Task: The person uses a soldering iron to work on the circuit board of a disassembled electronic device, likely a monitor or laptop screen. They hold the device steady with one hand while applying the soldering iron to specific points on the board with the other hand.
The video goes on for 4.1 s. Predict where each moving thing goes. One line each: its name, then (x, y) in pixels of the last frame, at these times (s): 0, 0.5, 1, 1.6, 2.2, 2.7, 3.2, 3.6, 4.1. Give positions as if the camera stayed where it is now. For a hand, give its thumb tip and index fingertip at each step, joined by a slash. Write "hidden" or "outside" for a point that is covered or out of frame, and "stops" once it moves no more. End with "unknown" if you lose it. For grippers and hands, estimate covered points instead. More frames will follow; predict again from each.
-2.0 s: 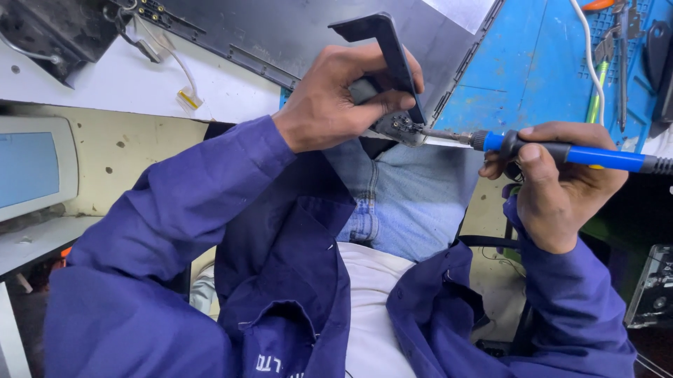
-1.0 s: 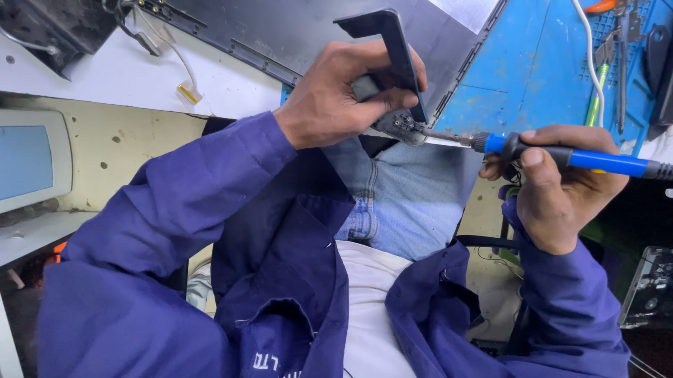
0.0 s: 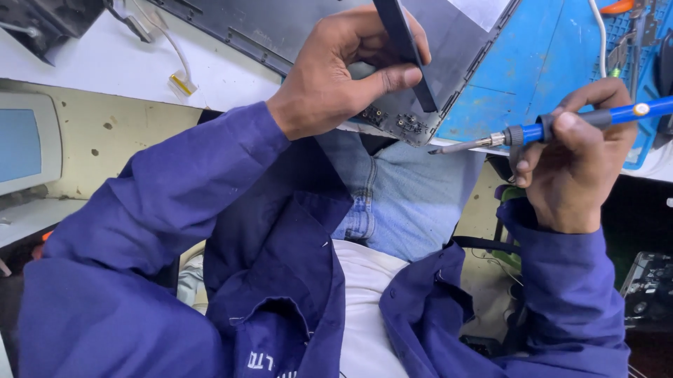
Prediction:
blue soldering iron: (568, 124) (555, 111) (554, 116) (555, 120) stops
right hand: (552, 112)/(564, 115) (550, 93)/(553, 106) (548, 99)/(553, 109) (543, 105)/(549, 115) (540, 109)/(548, 116) (541, 109)/(550, 117) (540, 109)/(548, 116) (540, 109)/(549, 116) (536, 113)/(547, 118)

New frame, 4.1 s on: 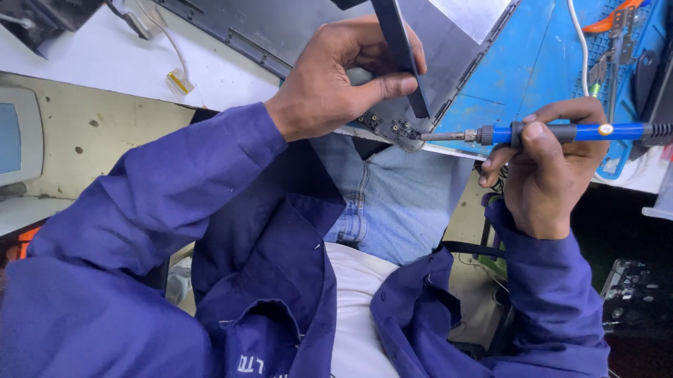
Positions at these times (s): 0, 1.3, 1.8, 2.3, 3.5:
blue soldering iron: (542, 133) (561, 132) (555, 133) (557, 133) (564, 127)
right hand: (525, 122)/(536, 127) (533, 119)/(538, 123) (531, 117)/(536, 123) (534, 119)/(539, 125) (545, 118)/(541, 119)

